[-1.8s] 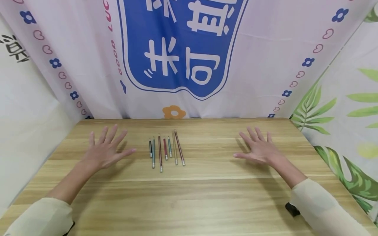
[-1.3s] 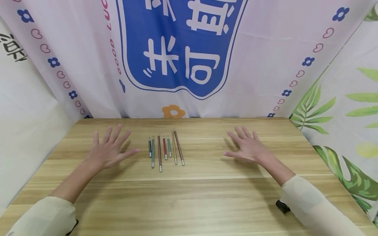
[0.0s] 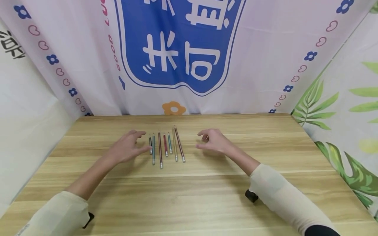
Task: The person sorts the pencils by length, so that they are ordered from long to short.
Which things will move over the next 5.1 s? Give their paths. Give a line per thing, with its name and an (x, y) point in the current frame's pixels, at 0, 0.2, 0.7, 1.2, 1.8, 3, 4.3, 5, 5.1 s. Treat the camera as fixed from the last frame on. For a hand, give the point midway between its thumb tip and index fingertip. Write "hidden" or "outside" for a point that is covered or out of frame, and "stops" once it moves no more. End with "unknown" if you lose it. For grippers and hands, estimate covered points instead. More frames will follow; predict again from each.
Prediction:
long red striped pencil: (180, 144) (180, 144) (180, 144) (180, 144) (180, 144) (186, 142) (203, 134) (215, 133) (216, 133)
left hand: (143, 139) (145, 140) (149, 144) (151, 146) (154, 149) (157, 149) (153, 130) stops
right hand: (192, 140) (189, 141) (182, 144) (176, 147) (175, 148) (181, 147) (198, 139) (210, 137) (212, 137)

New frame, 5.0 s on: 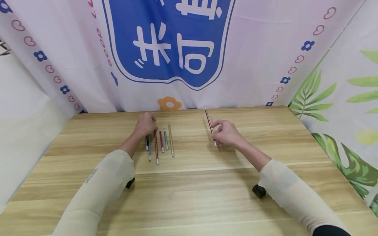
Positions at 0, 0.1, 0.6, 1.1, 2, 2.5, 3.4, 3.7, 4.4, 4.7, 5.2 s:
long red striped pencil: (211, 127) (212, 127) (219, 126) (227, 125) (237, 126) (241, 129) (248, 131) stops
long red striped pencil: (157, 146) (157, 146) (157, 146) (156, 144) (153, 144) (154, 141) (166, 135) (169, 135) (179, 137) (181, 138) (189, 137)
left hand: (151, 124) (151, 124) (151, 124) (151, 126) (151, 124) (153, 121) (161, 114) (165, 115) (176, 115) (178, 116) (184, 116)
right hand: (207, 132) (208, 131) (215, 131) (223, 130) (233, 131) (236, 133) (243, 135) (244, 135) (246, 138) (246, 137) (244, 131)

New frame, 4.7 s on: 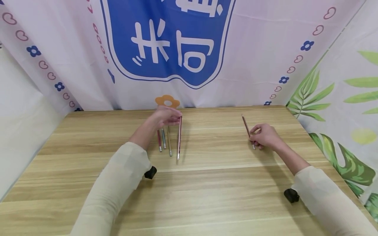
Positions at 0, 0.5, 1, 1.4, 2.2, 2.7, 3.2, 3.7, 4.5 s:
long red striped pencil: (180, 137) (187, 137) (196, 138) (207, 139) (216, 136) (222, 136) (228, 137) (231, 137) (239, 135)
left hand: (176, 114) (183, 115) (192, 118) (199, 118) (205, 119) (211, 120) (218, 121) (221, 122) (229, 120)

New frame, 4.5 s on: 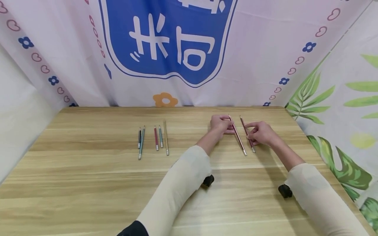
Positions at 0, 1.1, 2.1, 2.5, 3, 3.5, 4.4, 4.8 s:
left hand: (227, 120) (230, 122) (231, 123) (230, 123) (230, 125) (223, 125) (210, 122) (199, 121)

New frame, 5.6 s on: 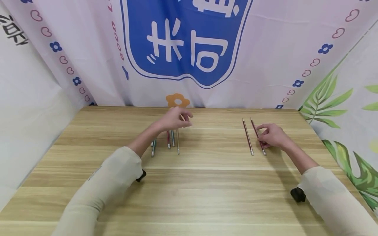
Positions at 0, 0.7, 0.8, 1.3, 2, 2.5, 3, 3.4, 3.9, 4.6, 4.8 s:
left hand: (187, 121) (168, 120) (166, 120) (157, 123) (153, 126) (150, 128) (150, 129) (151, 130) (152, 131) (155, 130) (155, 130)
right hand: (252, 134) (248, 129) (246, 128) (231, 128) (209, 130) (196, 130) (181, 131) (173, 130) stops

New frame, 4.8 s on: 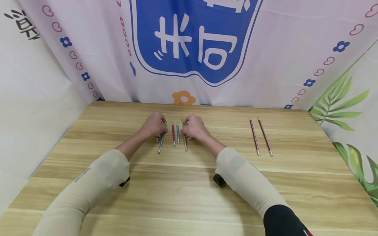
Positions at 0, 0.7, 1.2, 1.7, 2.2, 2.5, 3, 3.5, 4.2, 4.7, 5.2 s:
yellow pencil: (184, 134) (185, 134) (186, 133) (189, 134) (193, 134) (195, 135) (202, 136) (207, 137) (219, 138) (224, 137) (231, 137)
medium-length blue pencil: (162, 138) (163, 138) (163, 137) (163, 136) (162, 135) (163, 135) (165, 133) (166, 133) (170, 134) (174, 135) (179, 134)
left hand: (161, 127) (160, 125) (160, 124) (160, 124) (161, 125) (161, 123) (164, 123) (165, 122) (169, 122) (172, 124) (177, 122)
right hand: (177, 128) (178, 128) (178, 126) (180, 126) (185, 126) (187, 127) (194, 128) (199, 129) (210, 129) (216, 130) (223, 128)

